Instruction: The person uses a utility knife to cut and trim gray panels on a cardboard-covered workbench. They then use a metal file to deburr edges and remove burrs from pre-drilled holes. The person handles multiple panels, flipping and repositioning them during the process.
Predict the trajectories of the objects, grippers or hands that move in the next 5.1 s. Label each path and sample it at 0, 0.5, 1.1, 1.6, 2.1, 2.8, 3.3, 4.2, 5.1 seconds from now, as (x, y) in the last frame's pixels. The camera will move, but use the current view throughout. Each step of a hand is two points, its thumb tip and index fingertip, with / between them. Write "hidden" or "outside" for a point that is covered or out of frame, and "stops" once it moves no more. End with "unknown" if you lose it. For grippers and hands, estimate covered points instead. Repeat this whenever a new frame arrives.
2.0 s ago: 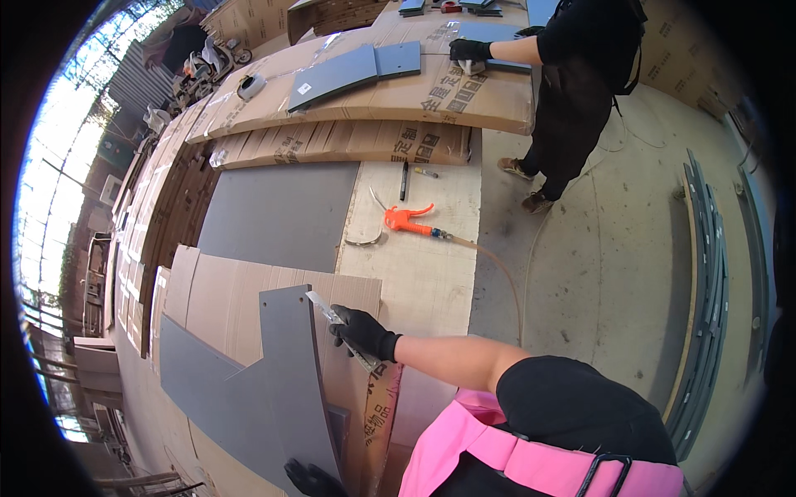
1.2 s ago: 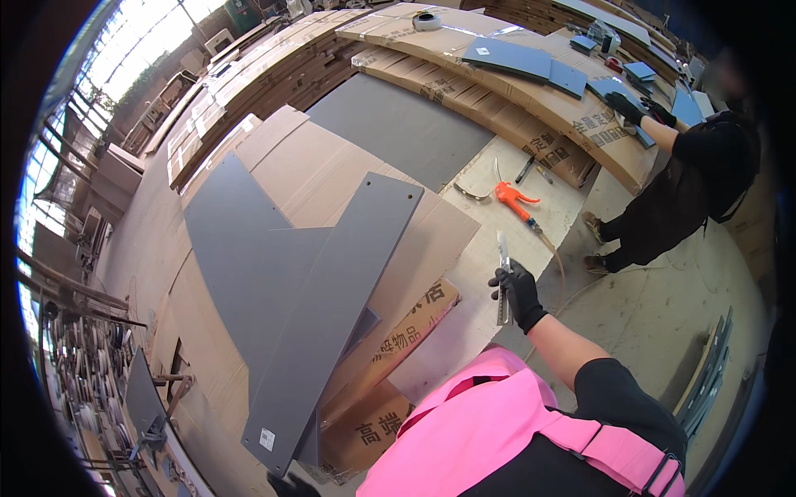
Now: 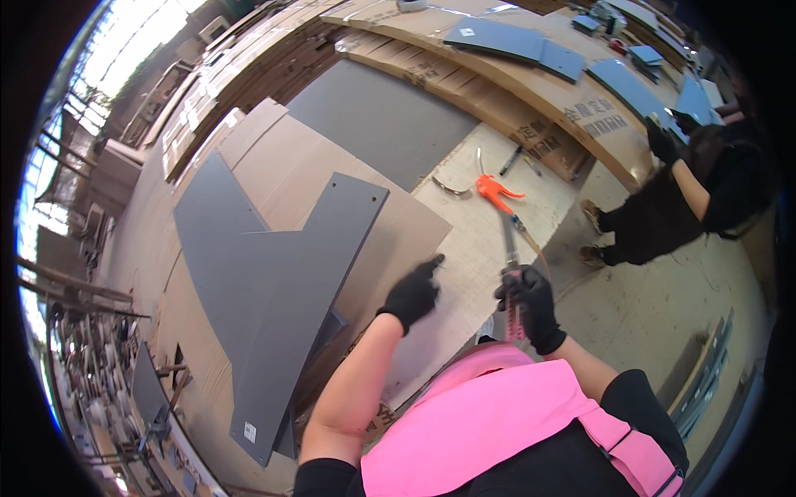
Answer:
utility knife with long silver blade: (511, 276) (547, 238) (530, 217) (599, 241) (570, 227) (486, 167) (486, 205) (429, 164) (423, 181)
gray panel with drilled holes and white label: (302, 317) (302, 317) (302, 317) (302, 317) (302, 317) (302, 317) (302, 317) (344, 294) (343, 298)
small yellow and gray scraper tool: (532, 165) (532, 165) (532, 165) (534, 166) (506, 179) (419, 222) (390, 229) (331, 186) (328, 186)
left hand: (431, 274)/(435, 268) (396, 210)/(383, 191) (528, 233)/(536, 248) (531, 182)/(536, 177) (518, 182)/(517, 179) (418, 228)/(428, 227) (394, 233)/(404, 240) (332, 185)/(334, 193) (332, 186)/(332, 194)
right hand: (507, 276)/(504, 278) (544, 236)/(540, 239) (537, 218)/(541, 191) (589, 244)/(581, 254) (560, 235)/(553, 239) (440, 201)/(437, 196) (403, 221)/(391, 203) (410, 190)/(408, 192) (409, 199)/(406, 204)

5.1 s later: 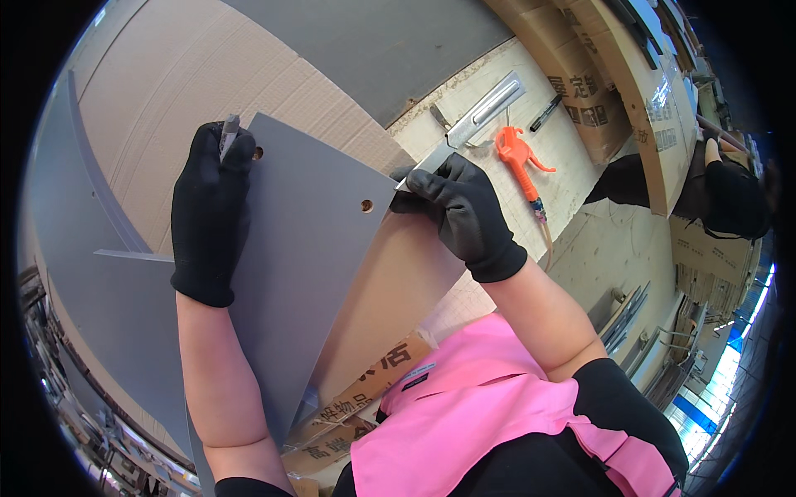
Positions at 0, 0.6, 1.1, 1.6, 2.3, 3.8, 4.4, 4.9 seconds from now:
utility knife with long silver blade: (453, 140) (471, 152) (476, 159) (479, 165) (464, 153) (473, 164) stops
left hand: (242, 140)/(240, 151) (240, 142)/(234, 142) stops
right hand: (418, 172)/(406, 177) (414, 181)/(411, 181) (416, 184)/(408, 179) (417, 185)/(408, 185) (420, 184)/(404, 180) (425, 190)/(408, 183) (419, 178)/(408, 178) (411, 185)/(401, 180)

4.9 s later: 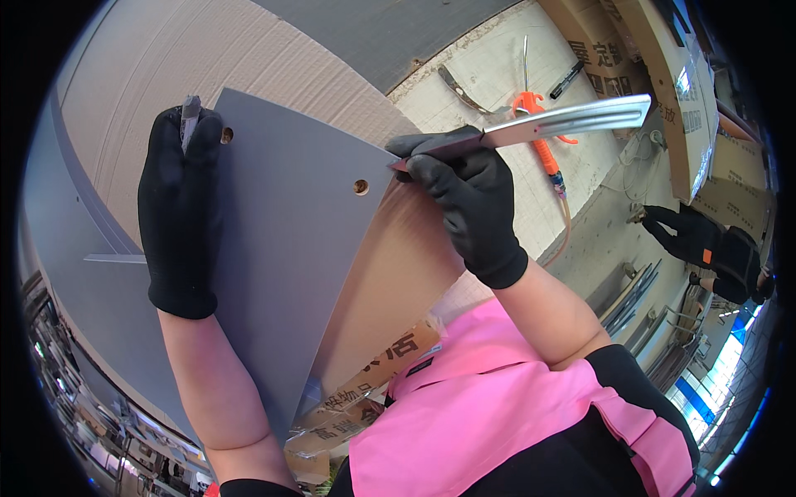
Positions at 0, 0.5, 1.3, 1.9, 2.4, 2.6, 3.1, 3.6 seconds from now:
utility knife with long silver blade: (494, 137) (503, 136) (499, 152) (498, 140) (500, 157) (499, 142) (506, 152) (521, 101)
left hand: (215, 126)/(204, 122) (212, 126)/(202, 121) (207, 130)/(198, 122) (197, 153)/(204, 112) (193, 157)/(216, 113) (196, 155)/(220, 109) (199, 150)/(221, 108) (214, 138)/(212, 118)
right hand: (417, 160)/(405, 154) (413, 168)/(406, 161) (415, 172)/(413, 160) (423, 162)/(412, 154) (420, 168)/(415, 159) (419, 175)/(409, 169) (422, 166)/(411, 162) (452, 115)/(431, 122)

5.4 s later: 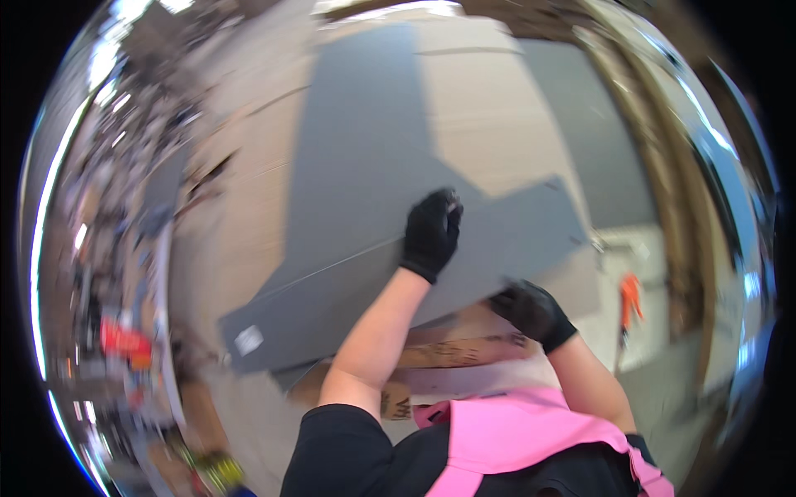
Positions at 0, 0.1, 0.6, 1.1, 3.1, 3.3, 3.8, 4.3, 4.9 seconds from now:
utility knife with long silver blade: (614, 244) (614, 244) (614, 244) (614, 244) (614, 244) (614, 244) (598, 243) (606, 262) (581, 233)
gray panel with drilled holes and white label: (404, 286) (390, 282) (389, 284) (491, 213) (415, 301) stops
small yellow and gray scraper tool: (451, 207) (364, 235) (351, 241) (395, 182) (531, 259) (522, 251) (492, 222) (498, 227) (519, 251)
left hand: (449, 206)/(446, 201) (370, 235)/(367, 233) (359, 256)/(366, 242) (420, 217)/(412, 191) (539, 265)/(544, 267) (525, 216)/(527, 222) (493, 192)/(508, 208) (503, 197)/(517, 215) (536, 259)/(530, 255)
right hand: (516, 289)/(503, 289) (498, 283)/(484, 284) (529, 261)/(512, 256) (629, 206)/(604, 165) (596, 322)/(586, 312) (610, 308)/(601, 303) (602, 248)/(601, 241) (616, 272)/(616, 262) (578, 244)/(567, 241)

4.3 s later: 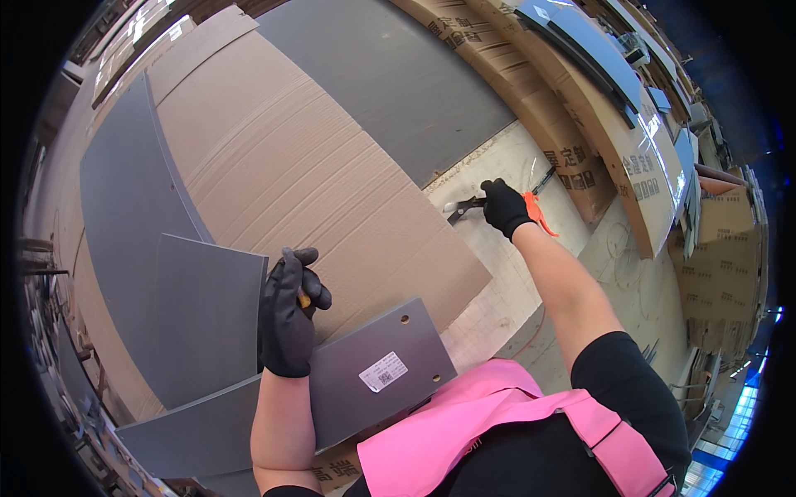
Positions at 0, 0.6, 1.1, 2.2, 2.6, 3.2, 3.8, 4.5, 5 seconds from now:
utility knife with long silver blade: (473, 204) (402, 263) (365, 296) (469, 248) (460, 257) (453, 252) (467, 260) (447, 243) (461, 256)
small yellow and gray scraper tool: (302, 294) (347, 296) (356, 310) hidden hidden hidden (320, 312) stops
left hand: (284, 256)/(317, 258) (371, 298)/(366, 288) (379, 316)/(376, 320) (317, 281)/(349, 307) (312, 281)/(348, 305) unknown
right hand: (491, 201)/(486, 190) (413, 256)/(399, 250) (379, 241)/(357, 217) (444, 281)/(440, 279) (435, 283)/(428, 284) (428, 282)/(425, 282) (443, 281)/(436, 285) (428, 279)/(426, 276) (439, 282)/(432, 282)

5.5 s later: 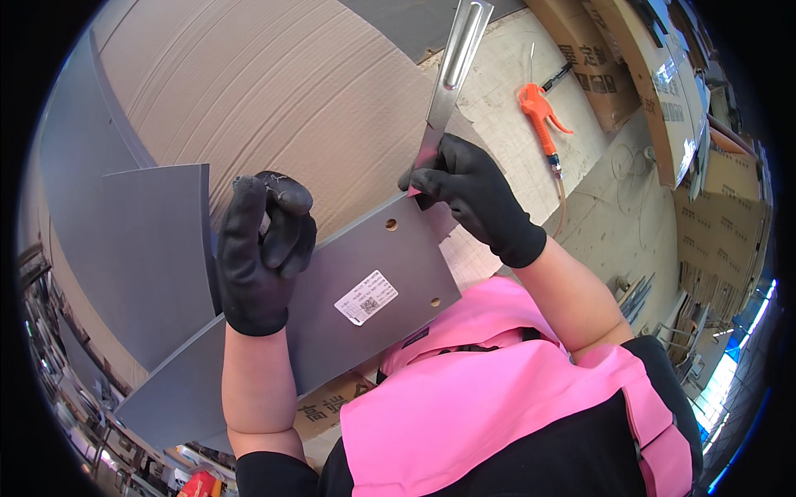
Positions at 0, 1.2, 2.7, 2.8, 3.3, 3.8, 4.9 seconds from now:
utility knife with long silver blade: (439, 118) (451, 119) (451, 118) (464, 123) (480, 132) (467, 124) (457, 119)

